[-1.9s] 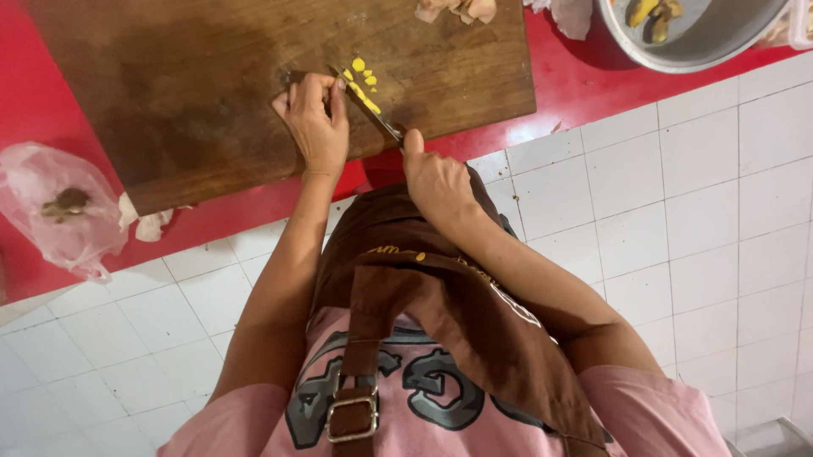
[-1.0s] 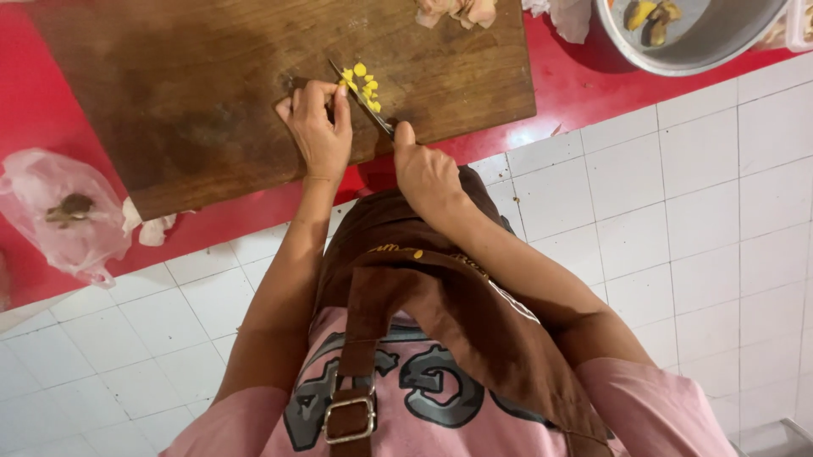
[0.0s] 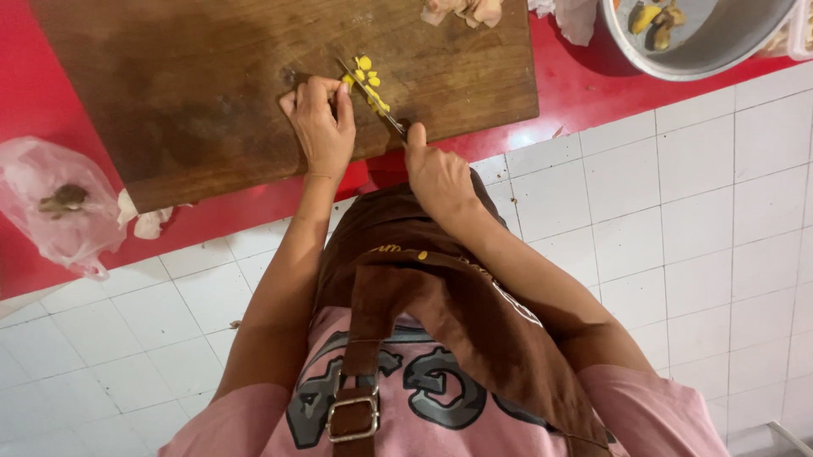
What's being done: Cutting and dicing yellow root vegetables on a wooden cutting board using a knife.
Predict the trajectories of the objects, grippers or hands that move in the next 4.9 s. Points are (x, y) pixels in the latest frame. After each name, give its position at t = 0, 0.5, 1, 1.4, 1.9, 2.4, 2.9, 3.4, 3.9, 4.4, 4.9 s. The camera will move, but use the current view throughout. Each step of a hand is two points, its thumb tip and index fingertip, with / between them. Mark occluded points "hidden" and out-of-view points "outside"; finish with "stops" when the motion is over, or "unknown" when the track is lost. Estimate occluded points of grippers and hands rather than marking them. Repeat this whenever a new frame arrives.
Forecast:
kitchen knife with black handle: (384, 110) (375, 109) (383, 123) (382, 117) (376, 115) (380, 118) (387, 123) (387, 127) (379, 125) (384, 125) (375, 117)
right hand: (405, 149)/(420, 145) (419, 147)/(411, 146) (405, 159)/(421, 158) (404, 155)/(417, 149) (399, 150)/(413, 149) (404, 154)/(420, 150) (411, 156)/(425, 151) (418, 161)/(428, 157) (428, 165)/(418, 161) (409, 160)/(421, 161) (398, 152)/(411, 150)

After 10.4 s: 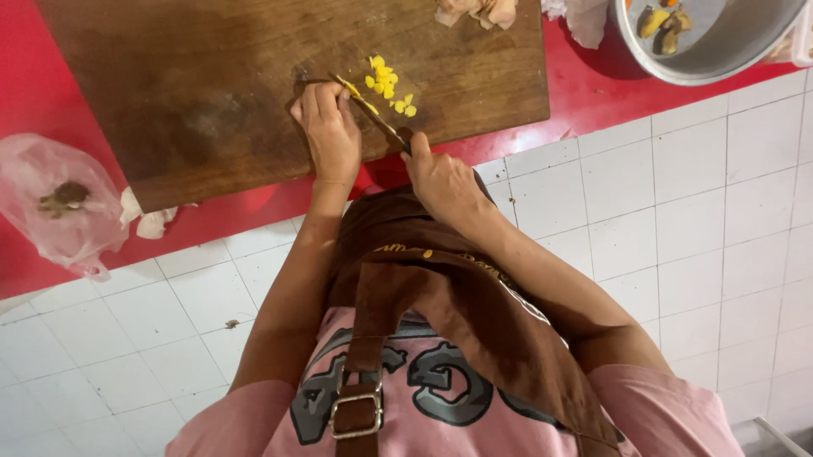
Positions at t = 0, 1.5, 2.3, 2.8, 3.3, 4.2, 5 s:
kitchen knife with black handle: (384, 123) (394, 124) (429, 117) (390, 119) (406, 118) (395, 121) (400, 131)
thick peeled yellow root piece: (654, 22) (654, 22) (654, 22) (654, 22) outside (326, 117) (361, 116)
left hand: (341, 94)/(345, 98) (342, 91)/(346, 95) (404, 40)/(396, 27) outside (678, 17)/outside (338, 122)/(319, 116) (371, 121)/(360, 118)
right hand: (403, 159)/(421, 157) (417, 162)/(429, 157) (451, 143)/(460, 134) (455, 156)/(462, 169) (487, 127)/(488, 119) (429, 149)/(440, 136) (423, 163)/(435, 160)

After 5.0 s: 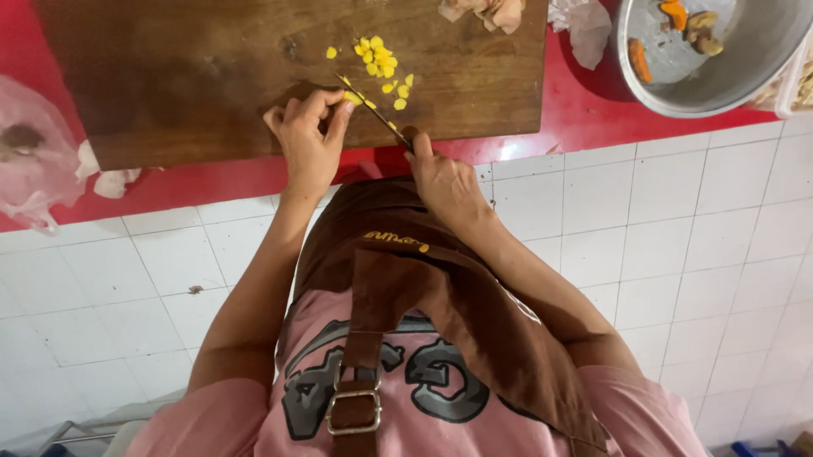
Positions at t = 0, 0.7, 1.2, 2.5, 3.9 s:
kitchen knife with black handle: (385, 121) (380, 125) (383, 116) (376, 117) (366, 114)

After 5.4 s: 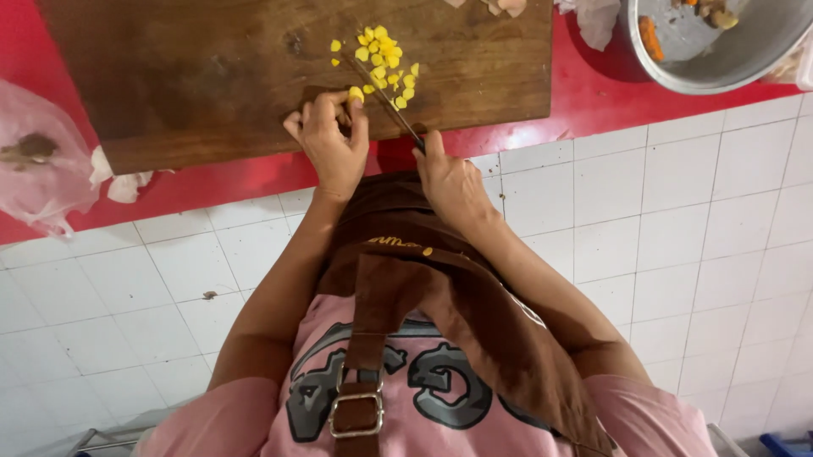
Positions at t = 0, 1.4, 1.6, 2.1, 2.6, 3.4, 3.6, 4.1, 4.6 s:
kitchen knife with black handle: (396, 112) (377, 115) (377, 122) (368, 109) (392, 109) (387, 116) (394, 111) (386, 117) (380, 115)
right hand: (413, 155)/(430, 159) (394, 154)/(410, 155) (400, 162)/(416, 164) (394, 150)/(407, 152) (412, 150)/(430, 150) (409, 158)/(423, 160) (415, 152)/(431, 153) (408, 158)/(423, 157) (404, 159)/(419, 162)

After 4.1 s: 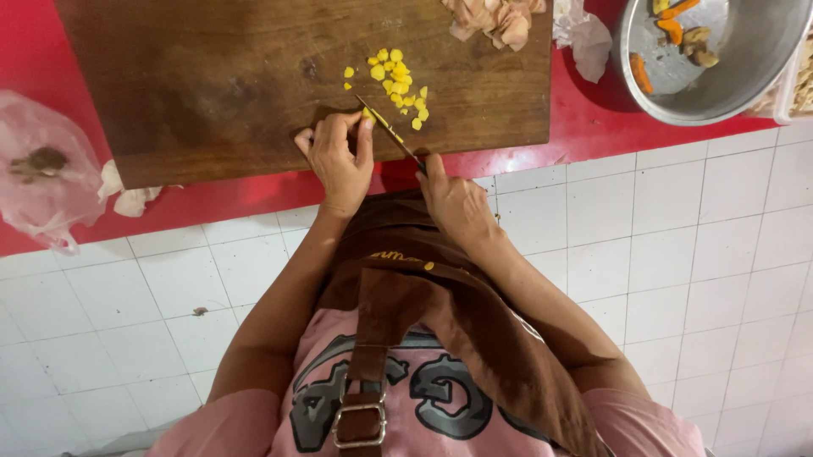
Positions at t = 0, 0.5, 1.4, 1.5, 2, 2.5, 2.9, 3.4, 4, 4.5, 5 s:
right hand: (417, 179)/(432, 178) (413, 179)/(428, 183) (418, 181)/(432, 184) (415, 178)/(430, 183) (422, 173)/(438, 174) (423, 164)/(441, 166) (419, 167)/(431, 171) (415, 174)/(431, 170) (417, 172)/(433, 171) (411, 165)/(426, 162) (422, 168)/(440, 166)

